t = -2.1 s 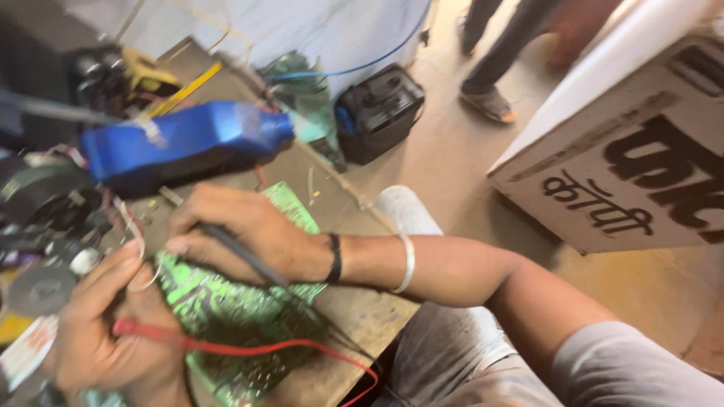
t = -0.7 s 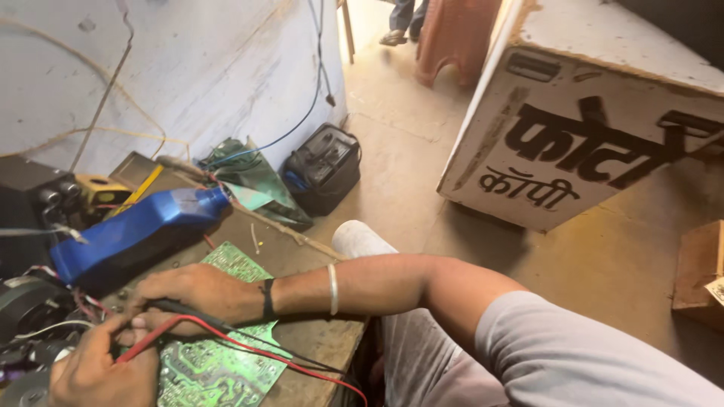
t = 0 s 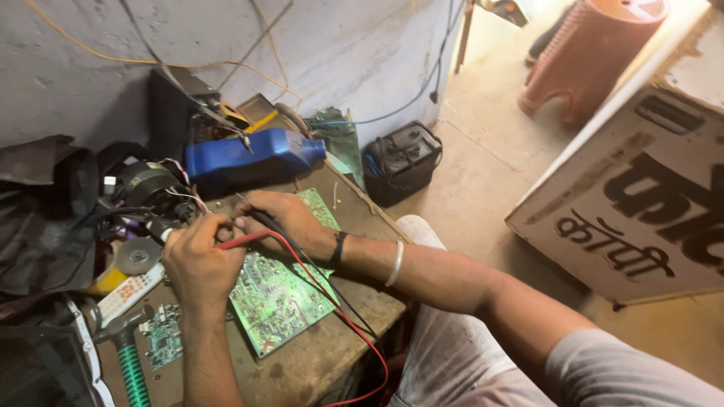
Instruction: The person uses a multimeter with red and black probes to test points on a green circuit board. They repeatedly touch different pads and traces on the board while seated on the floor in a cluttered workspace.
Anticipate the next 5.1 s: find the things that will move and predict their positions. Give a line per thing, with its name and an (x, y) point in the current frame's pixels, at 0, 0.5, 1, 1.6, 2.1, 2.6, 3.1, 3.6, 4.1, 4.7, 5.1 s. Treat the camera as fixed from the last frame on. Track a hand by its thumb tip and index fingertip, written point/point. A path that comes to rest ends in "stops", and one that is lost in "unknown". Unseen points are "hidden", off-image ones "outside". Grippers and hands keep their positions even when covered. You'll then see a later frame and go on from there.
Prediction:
red multimeter probe: (235, 242) (235, 245) (234, 247) (233, 248) (235, 253) (237, 257) (238, 258) (238, 260) (245, 272) (230, 256) (227, 246)
thin white wire: (190, 199) (189, 199) (189, 202) (195, 196) (205, 193) (211, 201) (221, 202) (225, 203) (242, 245) (230, 215) (222, 209)
left hand: (240, 225)/(228, 225) (243, 226)/(228, 228) (243, 231)/(228, 226) (239, 227)/(224, 222) (240, 232)/(232, 220) (240, 232)/(228, 233) (245, 237)/(228, 242) (239, 242)/(232, 236) (246, 250)/(239, 247) (232, 228)/(225, 223) (227, 219)/(221, 210)
right hand: (241, 222)/(238, 215) (243, 224)/(239, 216) (242, 228)/(238, 217) (248, 218)/(240, 200) (245, 228)/(240, 210) (246, 232)/(243, 223) (247, 233)/(241, 224) (264, 223)/(246, 209) (254, 212)/(245, 194) (252, 222)/(247, 212) (250, 223)/(246, 217)

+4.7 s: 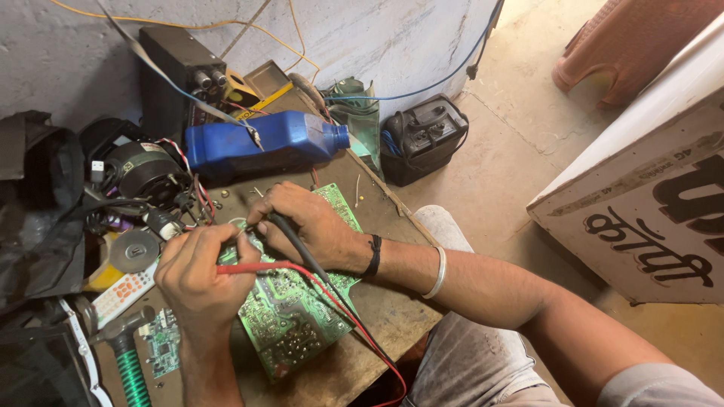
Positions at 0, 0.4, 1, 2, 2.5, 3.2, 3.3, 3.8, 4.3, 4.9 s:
red multimeter probe: (238, 269) (234, 257) (233, 269) (197, 281) (197, 282) (197, 284) (198, 285) (201, 282) (215, 283) (199, 278)
black multimeter probe: (292, 237) (293, 238) (298, 241) (301, 258) (300, 260) (306, 273) (309, 265) (320, 253) (333, 256) (328, 253)
thin white wire: (238, 222) (229, 215) (236, 219) hidden hidden hidden hidden hidden (262, 239) (288, 284)
left hand: (240, 236)/(232, 232) (234, 225)/(227, 216) (229, 224)/(224, 223) (227, 243)/(247, 212) (226, 245)/(247, 216) (225, 245)/(247, 216) (227, 245)/(248, 217) (239, 235)/(259, 208) (235, 238)/(254, 215) (226, 241)/(247, 240)
right hand: (263, 230)/(257, 219) (260, 232)/(256, 225) (264, 238)/(258, 237) (269, 266)/(269, 257) (272, 268)/(271, 260) (278, 282)/(286, 273) (279, 274)/(291, 266) (285, 262)/(297, 256) (299, 274)/(305, 266) (293, 270)/(294, 267)

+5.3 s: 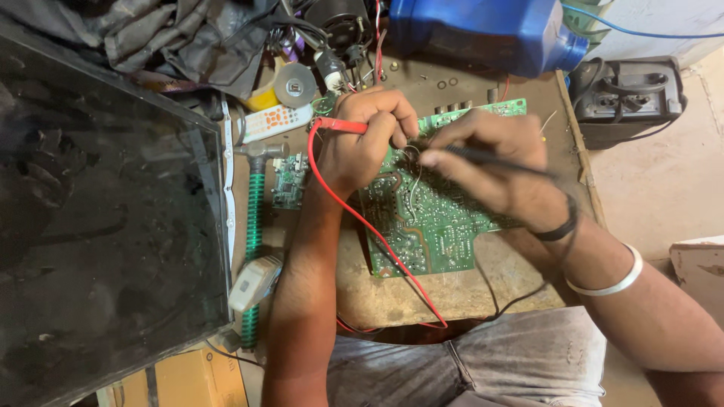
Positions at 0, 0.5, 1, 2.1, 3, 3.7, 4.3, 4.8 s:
red multimeter probe: (343, 125) (347, 127) (343, 124) (325, 126) (331, 124) (331, 121) stops
black multimeter probe: (489, 159) (521, 146) (518, 147) (520, 145) (522, 142) (516, 142) (481, 179) (500, 167)
thin white wire: (412, 190) (410, 177) (410, 177) (410, 177) (410, 177) (410, 177) (401, 198) (415, 210)
left hand: (387, 115)/(404, 131) (386, 114)/(404, 116) (383, 102)/(404, 99) (370, 119)/(392, 110) (371, 118)/(385, 101) (369, 114)/(381, 104) (369, 112)/(375, 113) (370, 111)/(373, 115)
right hand: (428, 158)/(435, 147) (490, 137)/(460, 148) (489, 141)/(461, 151) (485, 142)/(459, 150) (485, 142)/(461, 152) (488, 129)/(465, 145) (437, 169)/(423, 175) (454, 171)/(440, 183)

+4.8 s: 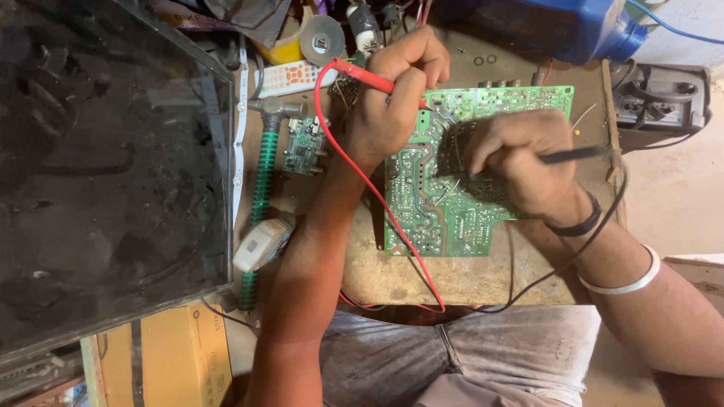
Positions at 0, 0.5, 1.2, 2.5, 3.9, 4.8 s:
red multimeter probe: (373, 79) (374, 80) (373, 85) (362, 89) stops
black multimeter probe: (550, 158) (552, 153) (553, 158) (525, 176) stops
thin white wire: (447, 193) (458, 213) stops
left hand: (416, 78)/(420, 83) (418, 77)/(423, 86) (418, 80)/(423, 87) (408, 92)/(415, 96) stops
right hand: (497, 157)/(478, 167) (506, 161)/(498, 172) (510, 166)/(501, 176) (495, 181)/(508, 183) (492, 182)/(503, 184) (491, 182)/(500, 186)

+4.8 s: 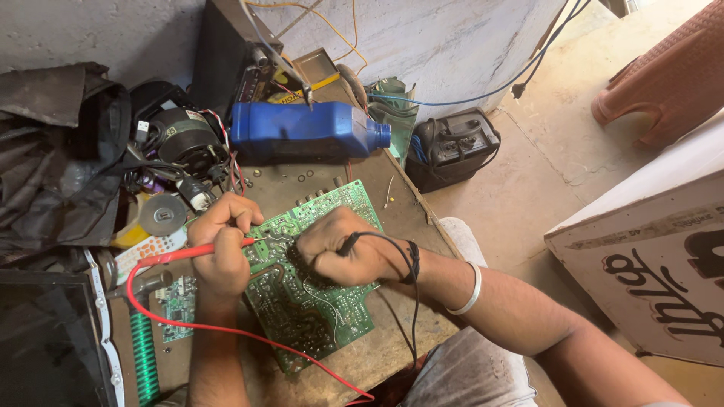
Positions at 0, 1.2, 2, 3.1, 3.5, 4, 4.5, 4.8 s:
red multimeter probe: (192, 252) (192, 256) (193, 254) (196, 250) (206, 248) stops
black multimeter probe: (346, 245) (347, 249) (350, 241) (354, 230) (359, 232) (359, 222) stops
right hand: (321, 265)/(331, 263) (320, 267)/(329, 267) (323, 263)/(330, 263) (323, 253)/(329, 260) (330, 247)/(331, 255) (328, 241)/(331, 250) stops

